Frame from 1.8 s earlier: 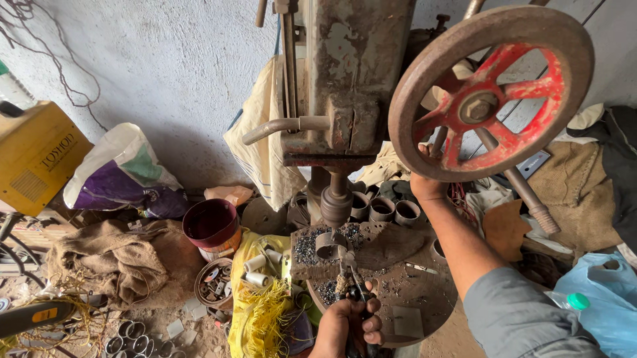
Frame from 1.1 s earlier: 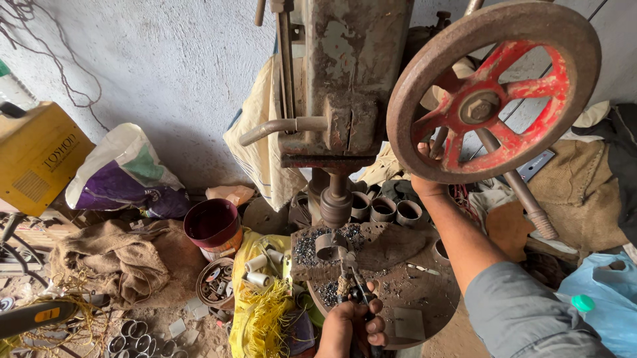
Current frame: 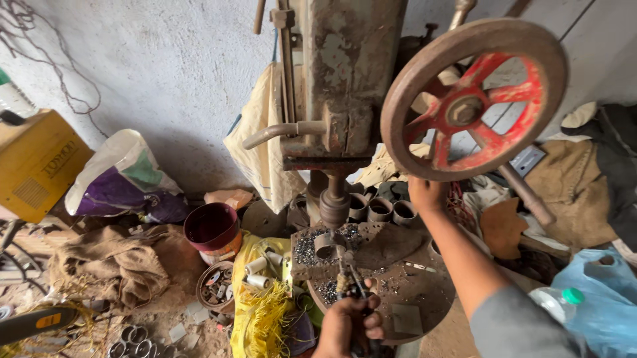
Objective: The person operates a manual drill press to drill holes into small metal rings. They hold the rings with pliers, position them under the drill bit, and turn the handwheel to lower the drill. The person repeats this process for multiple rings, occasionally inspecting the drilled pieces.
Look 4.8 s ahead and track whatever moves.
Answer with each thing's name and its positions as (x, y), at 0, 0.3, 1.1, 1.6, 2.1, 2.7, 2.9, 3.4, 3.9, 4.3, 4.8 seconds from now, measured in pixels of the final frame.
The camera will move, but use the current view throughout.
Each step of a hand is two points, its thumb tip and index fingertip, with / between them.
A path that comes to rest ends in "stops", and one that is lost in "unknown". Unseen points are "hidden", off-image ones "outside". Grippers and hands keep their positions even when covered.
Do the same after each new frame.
pliers with wrapped handles: (348, 280) (350, 283) (368, 302) (367, 352) outside outside outside outside (290, 357) stops
small metal ring: (329, 246) (329, 249) (364, 282) (372, 337) (358, 337) (356, 354) outside (409, 333) (400, 329) (394, 334) (358, 341)
drill press feed lever: (435, 149) (452, 185) (465, 175) (458, 177) (453, 184) stops
left hand: (361, 303)/(365, 285) (361, 300)/(368, 287) (379, 329)/(386, 309) outside outside outside outside outside outside outside outside
right hand: (416, 161)/(415, 167) (432, 196)/(447, 219) (450, 194)/(456, 212) (452, 209)/(451, 206) (385, 346)/(398, 313) (364, 336)/(372, 307) (366, 327)/(377, 303) (414, 312)/(401, 307) (410, 325)/(401, 320) (410, 331)/(400, 344) (393, 339)/(393, 318)

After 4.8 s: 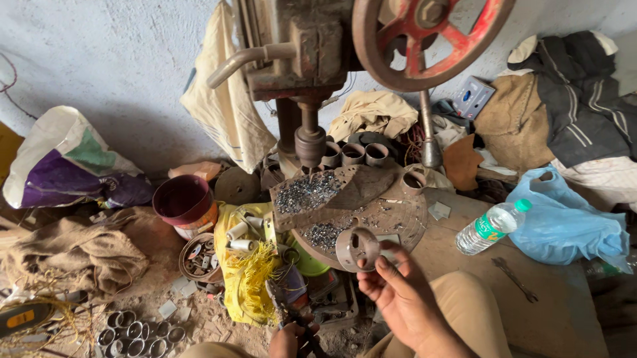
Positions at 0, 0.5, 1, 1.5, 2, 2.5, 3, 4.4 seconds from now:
pliers with wrapped handles: (285, 313) (285, 314) (286, 311) (294, 299) (298, 302) (279, 312) (282, 309) (290, 309)
small metal ring: (357, 250) (331, 253) (314, 255) (311, 315) outside outside hidden hidden
left hand: (298, 329)/(303, 315) (297, 331)/(300, 315) (298, 329)/(302, 314) (317, 313)/(321, 312) (313, 312)/(321, 311) (297, 324)/(302, 320) (304, 319)/(312, 319) (302, 330)/(304, 316)
right hand: (382, 264)/(380, 248) (373, 265)/(375, 248) (360, 266)/(363, 246) (354, 307)/(357, 281) (230, 335)/(221, 300) (338, 317)/(336, 314) (339, 331)/(337, 330) (422, 191)/(426, 187)

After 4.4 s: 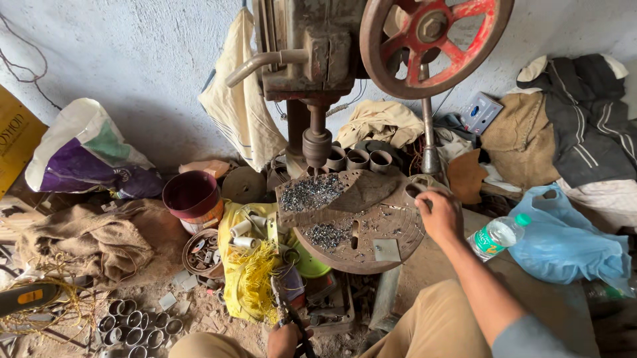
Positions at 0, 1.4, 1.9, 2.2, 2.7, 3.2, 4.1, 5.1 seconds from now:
pliers with wrapped handles: (285, 310) (309, 315) (318, 310) (316, 308) (327, 315) (340, 315) (347, 300) (325, 246)
small metal ring: (416, 193) (421, 262) (507, 289) (493, 284) (430, 263) (391, 258) (360, 262) (319, 197)
left hand: (296, 332)/(298, 319) outside/(318, 333) (316, 354)/(320, 316) (311, 356)/(313, 316) outside/(328, 324) outside/(337, 324) (354, 347)/(349, 316) (325, 270)/(334, 252)
right hand: (417, 201)/(421, 198) (409, 266)/(374, 263) (445, 286)/(426, 280) (439, 283)/(416, 273) (408, 267)/(392, 259) (387, 255)/(377, 249) (361, 257)/(343, 252) (421, 140)/(420, 133)

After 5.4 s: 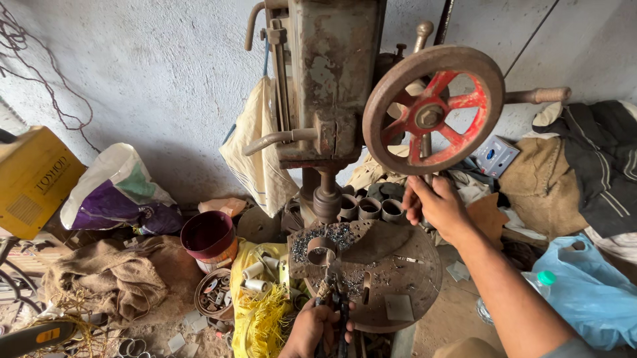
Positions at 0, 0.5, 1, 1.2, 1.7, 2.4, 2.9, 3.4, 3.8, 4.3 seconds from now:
drill press feed lever: (426, 164) (425, 167) (433, 166) (436, 168) (434, 168) (427, 180) (404, 162) (407, 157) (419, 159) (417, 161)
left hand: (333, 313)/(340, 294) (331, 307)/(339, 291) (339, 305)/(350, 296) (342, 304)/(354, 294) (343, 301)/(356, 295) (338, 306)/(345, 289) (339, 308)/(348, 293) (341, 305)/(355, 292) (352, 316)/(365, 302) (348, 306)/(360, 296)
right hand: (412, 175)/(410, 191) (411, 179)/(412, 197) (439, 189)/(438, 205) (441, 186)/(438, 203) (438, 184)/(437, 205) (416, 189)/(417, 193) (393, 160)/(393, 156) (396, 159)/(393, 155) (407, 156)/(413, 144) (404, 164)/(402, 175)

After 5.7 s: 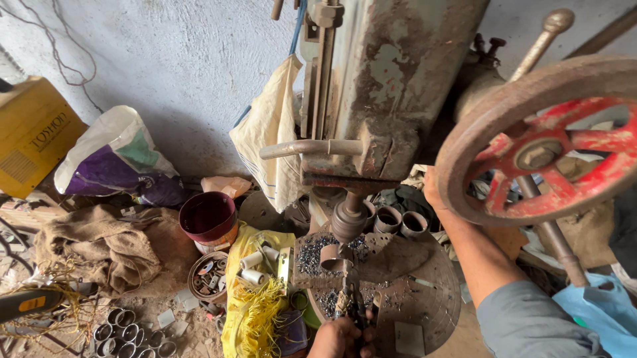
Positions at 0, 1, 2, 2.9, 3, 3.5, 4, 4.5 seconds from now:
drill press feed lever: (446, 169) (445, 178) (443, 178) (444, 176) (444, 176) (443, 175) (455, 164) (500, 215)
left hand: (356, 329)/(369, 317) (356, 330)/(368, 315) (356, 329)/(366, 316) (356, 330)/(366, 317) (356, 330)/(366, 316) (354, 331)/(365, 320) (352, 327)/(363, 318) (352, 327)/(361, 334)
right hand: (434, 160)/(434, 168) (442, 151)/(441, 160) (438, 149)/(439, 157) (437, 147)/(439, 154) (436, 147)/(438, 153) (434, 145)/(436, 152) (435, 166)/(438, 171) (488, 230)/(497, 257)

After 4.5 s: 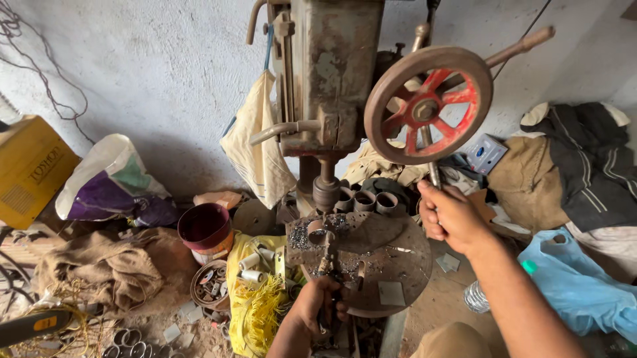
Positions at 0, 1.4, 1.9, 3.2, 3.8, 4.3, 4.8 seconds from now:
pliers with wrapped handles: (328, 266) (317, 258) (325, 262) (316, 264) stops
left hand: (335, 283)/(342, 288) (325, 286)/(307, 258) (325, 273)/(336, 274) (319, 277)/(334, 271) (318, 279)/(332, 265) (314, 278)/(327, 266) (315, 276)/(327, 265)

